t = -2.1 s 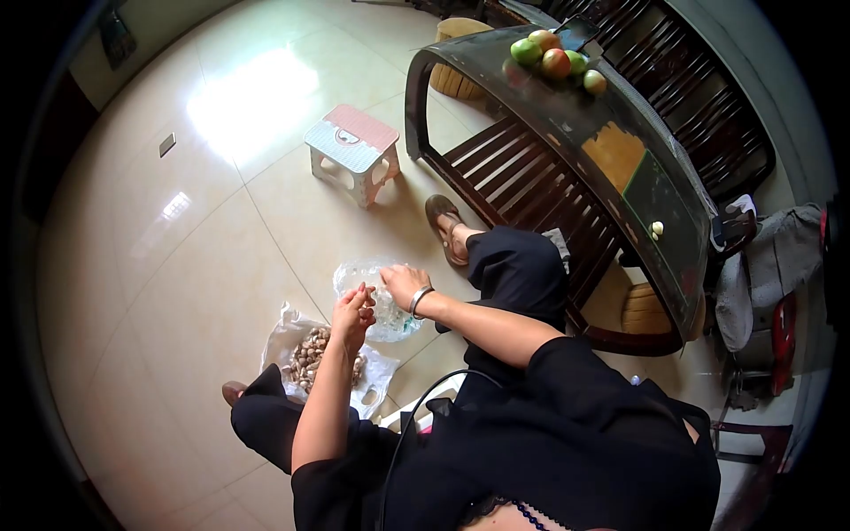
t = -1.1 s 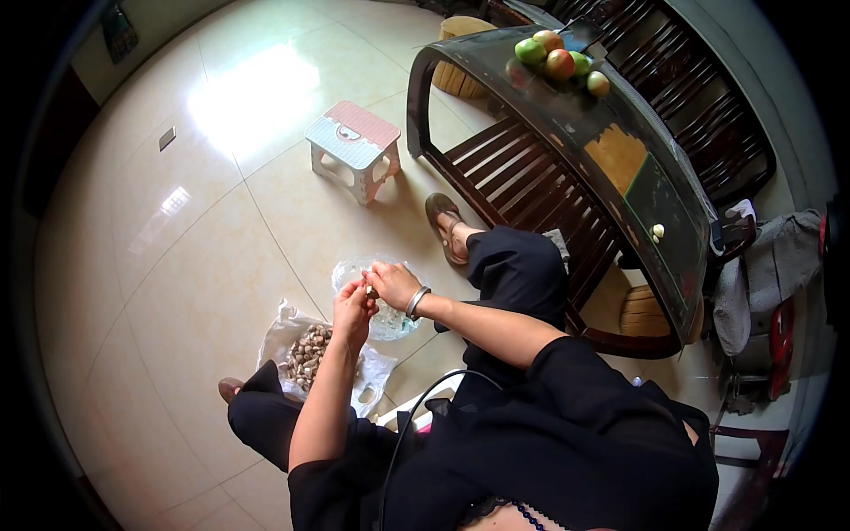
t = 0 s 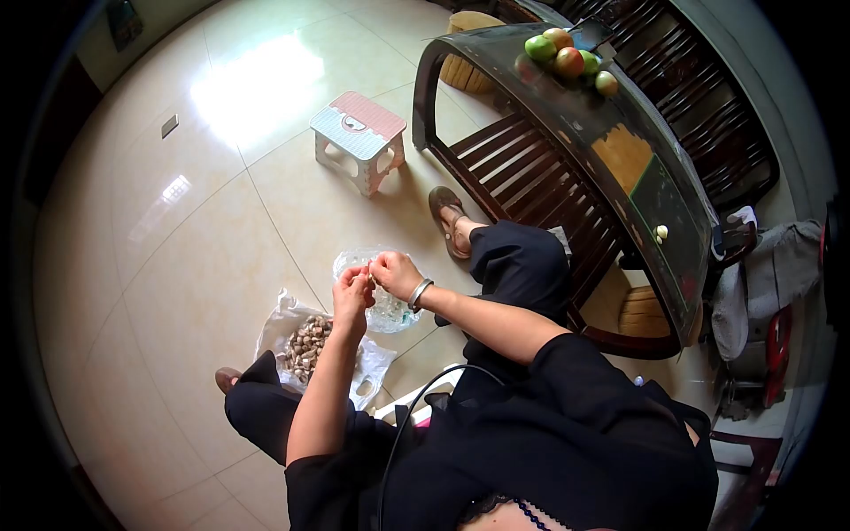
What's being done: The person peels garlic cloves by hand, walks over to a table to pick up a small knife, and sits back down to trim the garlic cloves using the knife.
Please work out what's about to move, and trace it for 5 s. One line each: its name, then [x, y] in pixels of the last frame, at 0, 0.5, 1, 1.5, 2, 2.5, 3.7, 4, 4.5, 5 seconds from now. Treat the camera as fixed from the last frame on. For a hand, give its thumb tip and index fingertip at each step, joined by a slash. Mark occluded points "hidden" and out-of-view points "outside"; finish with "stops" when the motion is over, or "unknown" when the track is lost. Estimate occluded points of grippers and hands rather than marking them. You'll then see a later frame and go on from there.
right hand: [369, 265]/[377, 274] [367, 262]/[375, 276] [371, 264]/[375, 280] [383, 263]/[391, 270] [390, 285]/[398, 286] [359, 262]/[371, 272] [366, 263]/[374, 271] [369, 257]/[377, 269] [372, 257]/[380, 270] [386, 277]/[394, 277]

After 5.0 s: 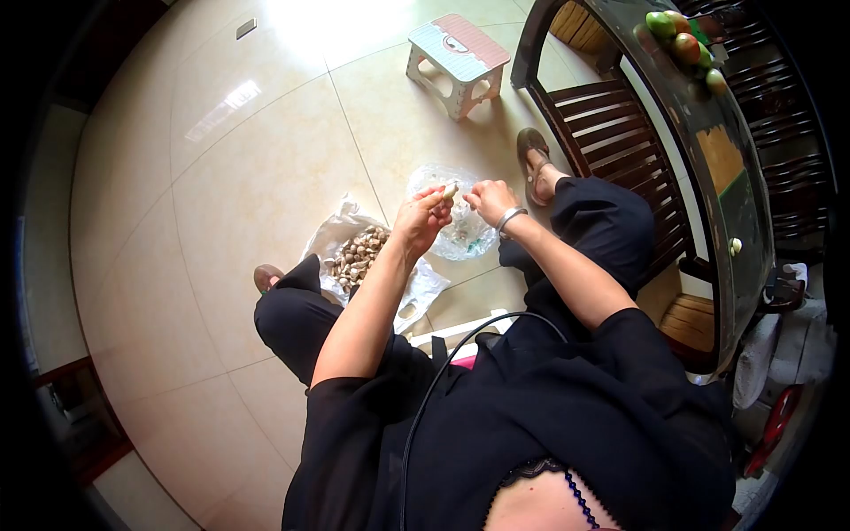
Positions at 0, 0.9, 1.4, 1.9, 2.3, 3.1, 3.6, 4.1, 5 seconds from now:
left hand: [443, 191]/[450, 188] [446, 186]/[450, 190] [441, 190]/[446, 188] [427, 184]/[438, 192] stops
right hand: [468, 200]/[476, 202] [454, 178]/[455, 193] [456, 178]/[450, 186] [453, 181]/[456, 196] [457, 182]/[467, 197] [466, 198]/[476, 202] [440, 182]/[445, 184] [439, 190]/[449, 192] [443, 188]/[455, 194]

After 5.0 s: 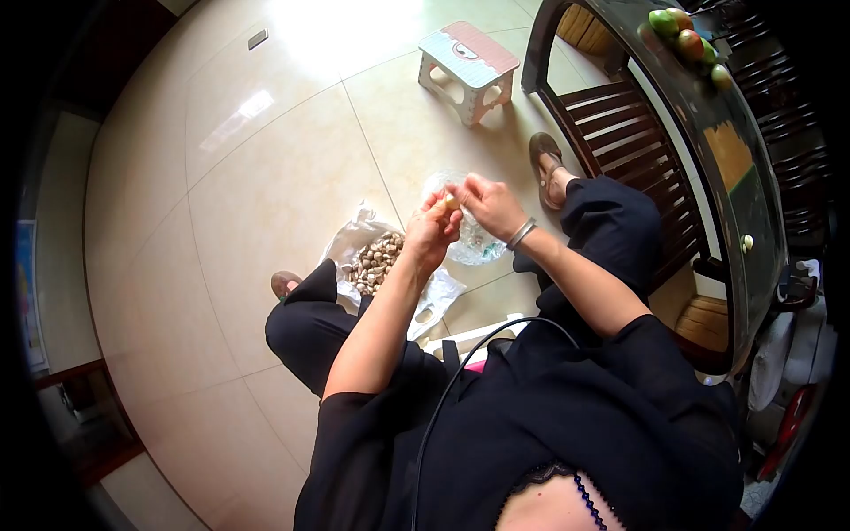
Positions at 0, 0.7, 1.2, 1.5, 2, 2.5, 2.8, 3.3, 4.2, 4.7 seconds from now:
large garlic clove: [450, 202] [451, 195] [607, 181] [674, 181] [743, 185] stops
small garlic clove: hidden hidden hidden hidden hidden [467, 215] [465, 208] [462, 197] [460, 192] [458, 188]
left hand: [444, 195]/[450, 197] [441, 189]/[448, 196] [447, 199]/[445, 207] [438, 191]/[443, 206] [443, 193]/[477, 203] [462, 214]/[475, 201] [456, 215]/[461, 194] [458, 211]/[459, 185] [457, 191]/[463, 188] [448, 191]/[457, 189]
right hand: [457, 193]/[469, 198] [461, 202]/[458, 190] [461, 225]/[464, 213] [503, 167]/[498, 159] [745, 185]/[747, 181] [549, 170]/[547, 164] [462, 207]/[463, 203] [466, 194]/[470, 193] [468, 188]/[459, 188] [469, 184]/[467, 184]

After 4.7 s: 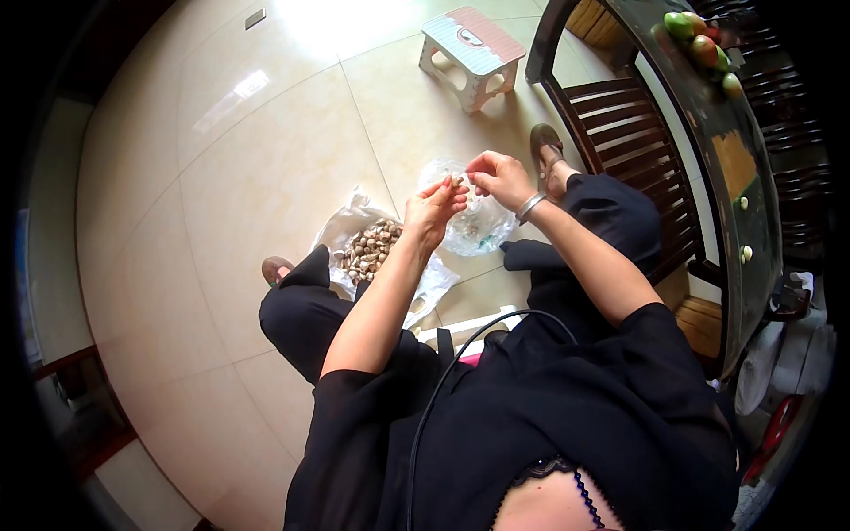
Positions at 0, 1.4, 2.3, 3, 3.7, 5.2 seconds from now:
left hand: [448, 182]/[458, 180] [456, 181]/[458, 184] [465, 191]/[462, 181] [444, 180]/[446, 172] stops

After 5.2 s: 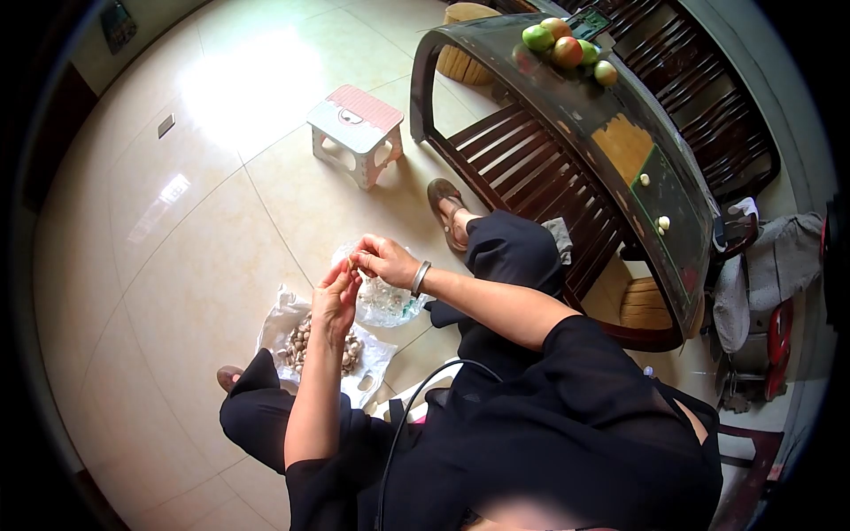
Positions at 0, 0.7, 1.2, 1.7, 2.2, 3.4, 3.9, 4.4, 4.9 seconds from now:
small garlic clove: [353, 268] [356, 263] [352, 261] [348, 267] [348, 277] [345, 278] [341, 277] [351, 287] hidden
left hand: [344, 268]/[347, 259] [347, 267]/[351, 259] [342, 268]/[350, 259] [334, 272]/[344, 261] [338, 281]/[343, 269] [336, 278]/[338, 270] [337, 277]/[342, 273] [338, 284]/[337, 280] [339, 286]/[338, 282]
right hand: [353, 257]/[356, 260] [357, 260]/[363, 260] [358, 255]/[361, 257] [383, 266]/[384, 263] [383, 272]/[384, 269] [353, 271]/[349, 276] [352, 276]/[349, 273] [352, 279]/[349, 280] [351, 282]/[348, 281]

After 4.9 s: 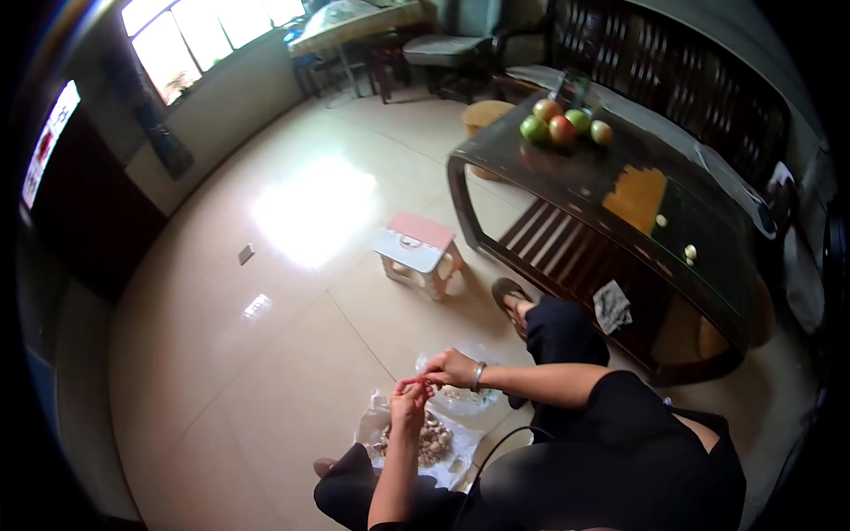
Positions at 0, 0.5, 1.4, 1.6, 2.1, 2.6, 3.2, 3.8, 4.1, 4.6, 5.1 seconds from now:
small garlic clove: hidden hidden hidden hidden hidden hidden hidden [317, 409] [326, 406] [310, 401] [198, 495]
left hand: [418, 383]/[417, 379] [419, 382]/[416, 380] [418, 380]/[418, 379] [418, 380]/[418, 378] [417, 379]/[418, 378] [418, 379]/[418, 378] [407, 381]/[413, 380] [311, 415]/[317, 409] [321, 408]/[328, 407] [308, 405]/[310, 403] [191, 491]/[196, 493]
right hand: [426, 377]/[424, 378] [426, 379]/[422, 378] [424, 378]/[422, 380] [425, 377]/[422, 380] [425, 376]/[422, 380] [426, 379]/[423, 378] [431, 360]/[440, 360] [469, 344]/[459, 339] [477, 365]/[466, 360] [452, 345]/[447, 337] [381, 199]/[399, 190]

